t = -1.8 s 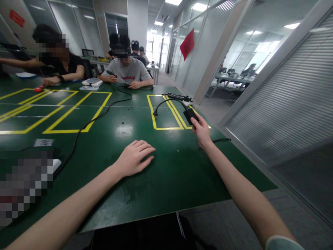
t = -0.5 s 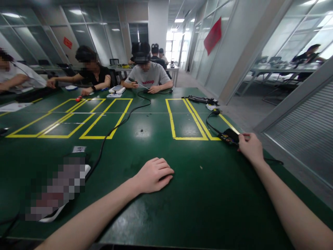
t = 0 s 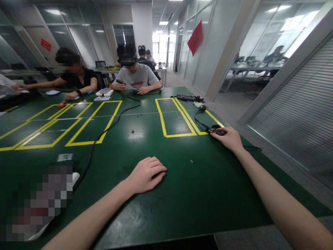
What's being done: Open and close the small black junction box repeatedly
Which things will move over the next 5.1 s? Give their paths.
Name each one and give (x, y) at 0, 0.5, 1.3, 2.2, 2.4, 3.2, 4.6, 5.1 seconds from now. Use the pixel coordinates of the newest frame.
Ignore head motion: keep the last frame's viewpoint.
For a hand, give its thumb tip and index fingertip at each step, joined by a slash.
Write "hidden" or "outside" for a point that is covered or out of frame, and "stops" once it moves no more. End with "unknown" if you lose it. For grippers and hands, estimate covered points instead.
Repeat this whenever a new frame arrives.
black junction box lid: (216, 128) (215, 129) (162, 156) (158, 154) (160, 152) (157, 154) stops
black junction box base: (211, 132) (208, 132) (164, 174) (162, 181) (162, 179) (162, 173) stops
circuit board with black power cord: (218, 131) (217, 132) (165, 167) (165, 168) (164, 167) (162, 163) (160, 167) (160, 170)
left hand: (164, 173)/(166, 173) (164, 173)/(166, 172) (160, 178)/(165, 164) (161, 189)/(165, 158) (161, 190)/(164, 157) (149, 166)/(142, 169) (150, 157)/(140, 168) (152, 159)/(137, 167)
right hand: (210, 133)/(214, 132) (210, 132)/(215, 130) (166, 172)/(160, 164) (164, 172)/(159, 159) (164, 171)/(159, 158) (165, 167)/(164, 160) (171, 158)/(182, 165) (172, 160)/(184, 166)

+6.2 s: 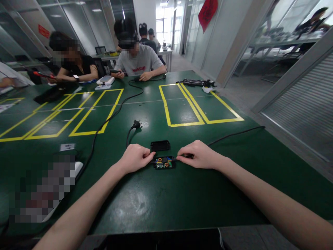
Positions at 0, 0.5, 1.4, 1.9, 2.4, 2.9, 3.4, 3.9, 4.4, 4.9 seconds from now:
left hand: (154, 152)/(141, 161) (156, 154)/(147, 163) (157, 152)/(153, 158) (157, 152)/(154, 156) (157, 153)/(159, 153) (157, 148)/(158, 153) (153, 141)/(155, 150) (158, 146)/(157, 148) stops
right hand: (177, 158)/(180, 161) (175, 156)/(184, 163) (170, 152)/(176, 158) (169, 152)/(174, 157) (171, 150)/(171, 151) (173, 148)/(168, 144) (172, 148)/(169, 147) (171, 147)/(170, 146) (171, 149)/(167, 144) (172, 149)/(166, 142)

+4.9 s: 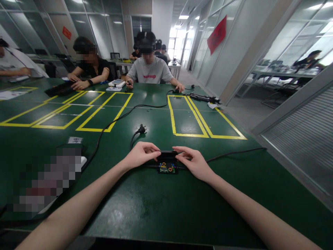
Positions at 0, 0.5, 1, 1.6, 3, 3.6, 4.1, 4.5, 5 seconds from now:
black junction box lid: (166, 156) (167, 157) (167, 158) (166, 163) (176, 158) (180, 158) (179, 163) (183, 161) hidden
black junction box base: (167, 169) (167, 169) (167, 169) (167, 169) (177, 164) (181, 163) (179, 168) (184, 166) hidden
left hand: (162, 155)/(160, 154) (162, 155)/(160, 154) (162, 154)/(160, 157) (162, 159)/(159, 162) (173, 162)/(171, 163) (181, 156)/(174, 159) (181, 156)/(174, 159) (184, 155)/(179, 151) (188, 163)/(184, 146)
right hand: (176, 157)/(170, 149) (176, 154)/(170, 153) (176, 156)/(172, 156) (175, 166)/(175, 166) (168, 169)/(168, 158) (167, 171)/(176, 160) (170, 178)/(175, 160) (172, 172)/(175, 155) (171, 176)/(173, 146)

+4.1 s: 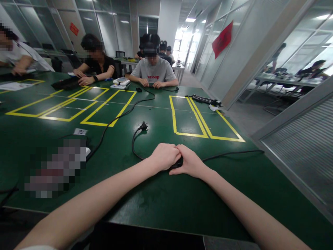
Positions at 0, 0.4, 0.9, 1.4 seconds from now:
left hand: (181, 154)/(174, 157) (183, 153)/(179, 149) (186, 160)/(184, 144) (180, 168)/(187, 152)
right hand: (168, 174)/(175, 157) (171, 168)/(175, 152) (170, 171)/(173, 144) (159, 175)/(156, 148)

